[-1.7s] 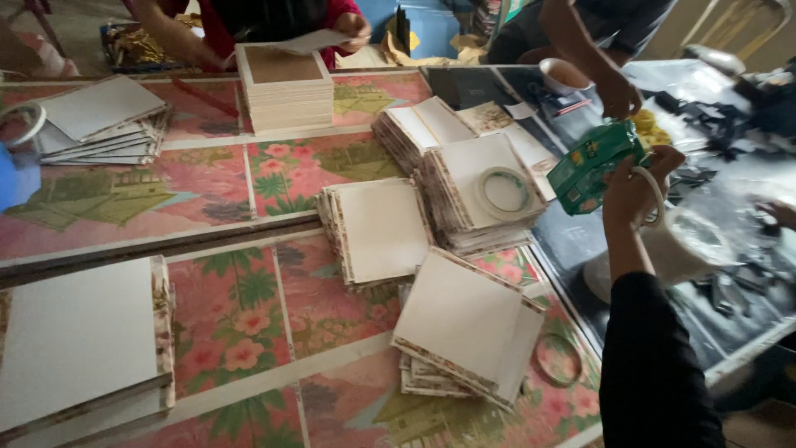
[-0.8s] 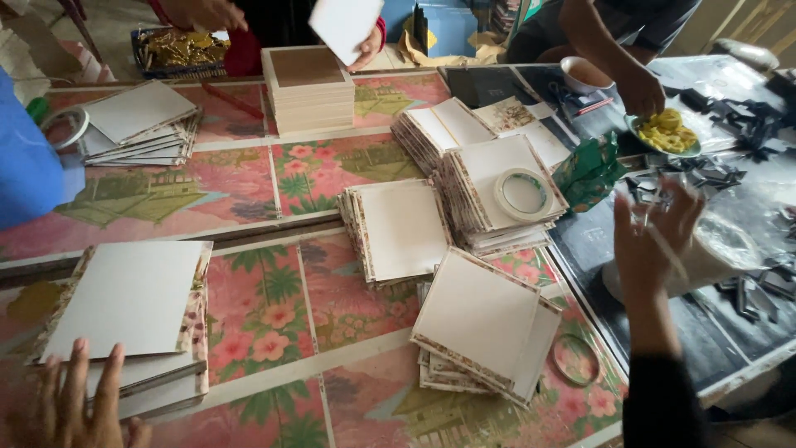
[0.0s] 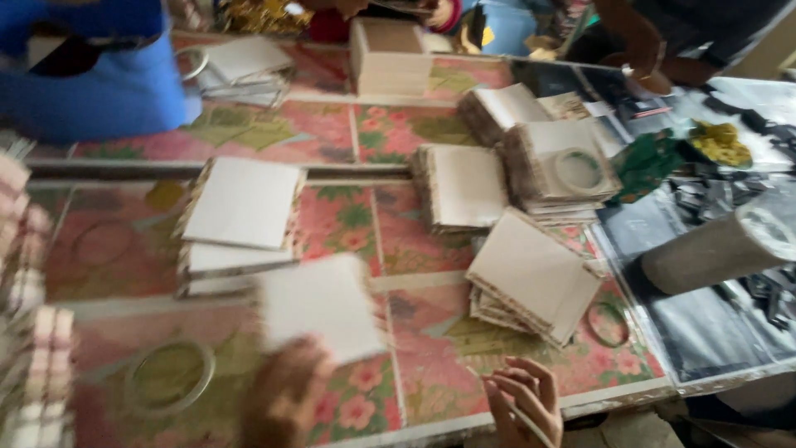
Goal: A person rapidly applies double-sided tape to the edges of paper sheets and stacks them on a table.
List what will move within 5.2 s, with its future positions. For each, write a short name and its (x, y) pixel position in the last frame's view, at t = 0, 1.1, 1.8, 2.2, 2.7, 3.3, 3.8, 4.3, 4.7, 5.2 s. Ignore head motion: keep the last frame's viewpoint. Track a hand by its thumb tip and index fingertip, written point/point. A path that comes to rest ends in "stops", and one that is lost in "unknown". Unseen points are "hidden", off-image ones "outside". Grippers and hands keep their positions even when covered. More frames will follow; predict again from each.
white double-sided tape roll: (525, 421) outside (503, 440) (500, 441) outside outside outside (436, 445) stops
white sheet with floral edges: (318, 311) (375, 364) (380, 362) (383, 363) (395, 361) (388, 356) (386, 357) (388, 353) stops
left hand: (318, 370)/(328, 355) (334, 425)/(336, 414) (339, 432)/(334, 416) (338, 432)/(335, 419) (342, 398)/(330, 377) (359, 423)/(356, 402) (356, 439)/(357, 405) (358, 439)/(352, 425) (362, 432)/(356, 425) (358, 433)/(357, 418)
right hand: (490, 384)/(492, 380) (350, 435)/(355, 433) (445, 418)/(449, 415) (451, 413)/(457, 415) (426, 445)/(429, 444) outside/(368, 428) (383, 424)/(386, 423) stops

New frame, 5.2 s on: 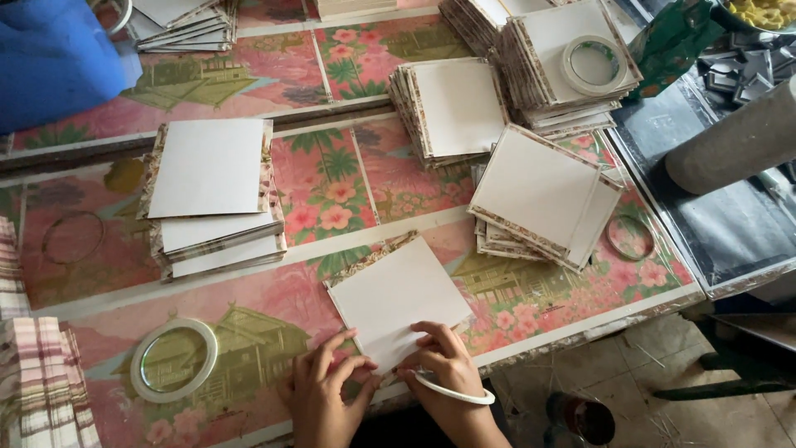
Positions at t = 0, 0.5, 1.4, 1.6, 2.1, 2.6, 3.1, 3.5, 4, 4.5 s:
white double-sided tape roll: (453, 387) (455, 393) (456, 386) (456, 379) (464, 376) (456, 380) (457, 375) (461, 374) (538, 327) (530, 330)
left hand: (377, 382)/(373, 369) (382, 380)/(374, 370) (378, 369)/(370, 371) (365, 373)/(360, 346) (382, 377)/(378, 375) (390, 382)/(379, 383) (391, 380)/(377, 387) (386, 385)/(370, 372) (386, 387)/(363, 372) (376, 393)/(360, 372)
right hand: (401, 369)/(403, 369) (401, 373)/(403, 371) (400, 363)/(408, 363) (398, 361)/(408, 362) (405, 371)/(406, 371) (404, 365)/(409, 364) (404, 363)/(410, 362) (407, 361)/(413, 352) (476, 318)/(482, 316) (473, 317)/(478, 314)

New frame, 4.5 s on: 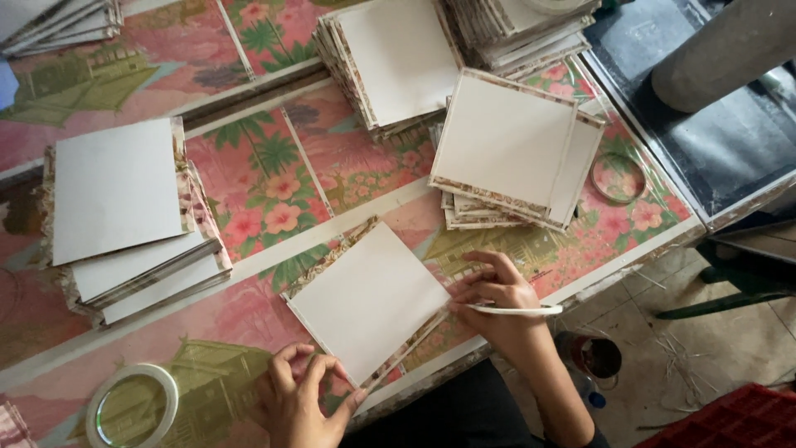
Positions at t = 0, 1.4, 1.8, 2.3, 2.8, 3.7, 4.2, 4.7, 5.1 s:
white double-sided tape roll: (515, 310) hidden hidden hidden hidden outside outside (440, 404) (437, 398)
white sheet with floral edges: (367, 302) (373, 305) (386, 301) (381, 309) (383, 311) (377, 319) (378, 320) (383, 312) (383, 311)
left hand: (363, 398)/(341, 380) (306, 355)/(285, 338) (357, 371)/(363, 370) (355, 383)/(350, 367) (359, 386)/(348, 371) (355, 398)/(345, 380) (364, 403)/(347, 381) (366, 405)/(348, 377) (371, 395)/(349, 379)
right hand: (451, 305)/(456, 301) (445, 350)/(428, 349) (396, 373)/(377, 361) (367, 389)/(378, 356) (370, 400)/(375, 391) (381, 420)/(377, 408) (379, 418)/(384, 415) (377, 397)/(390, 385) (385, 391)/(400, 386)

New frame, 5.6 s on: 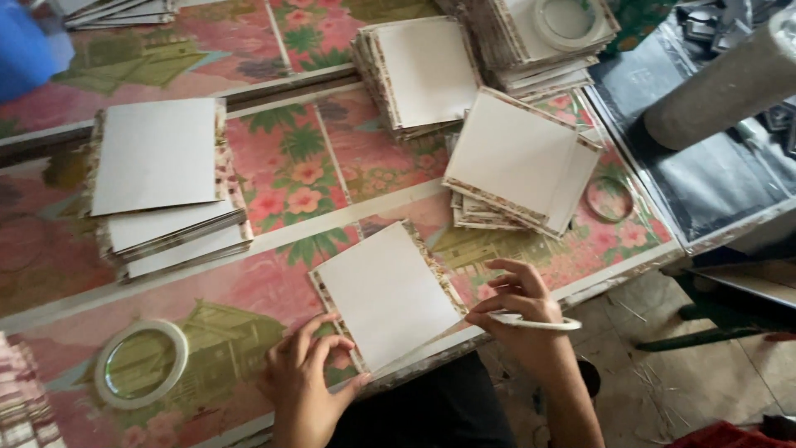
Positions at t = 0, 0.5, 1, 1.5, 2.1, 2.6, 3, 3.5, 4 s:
white double-sided tape roll: (535, 322) (520, 325) (480, 378) (420, 398) (448, 389) (445, 378) (476, 366) (539, 328) (527, 336)
left hand: (366, 382)/(351, 357) (365, 382)/(350, 357) (322, 339)/(303, 318) (362, 351)/(359, 343) (370, 368)/(362, 346) (374, 366)/(360, 348) (374, 369)/(359, 347) (373, 369)/(361, 348) (380, 357)/(359, 319)
right hand: (468, 318)/(471, 314) (470, 311)/(473, 311) (440, 353)/(441, 346) (372, 377)/(371, 367) (390, 363)/(395, 361) (388, 359)/(400, 356) (413, 357)/(413, 350) (480, 309)/(488, 311) (475, 321)/(478, 319)

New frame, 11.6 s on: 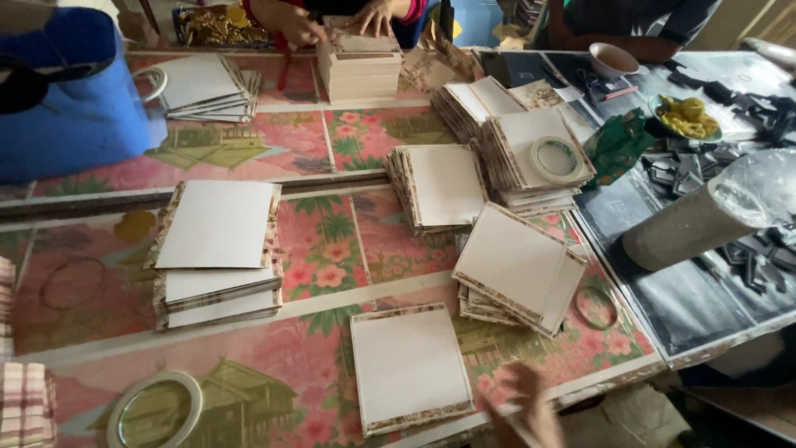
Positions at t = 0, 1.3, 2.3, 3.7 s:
white double-sided tape roll: (522, 429) (440, 417) (585, 368) hidden
white sheet with floral edges: (410, 367) (373, 388) (532, 244) (532, 244)
white sheet with floral edges: (215, 224) (215, 224) (284, 314) (376, 383)
right hand: (469, 399)/(496, 371) (411, 426)/(442, 382) (555, 321)/(560, 305) (419, 435)/(422, 441)

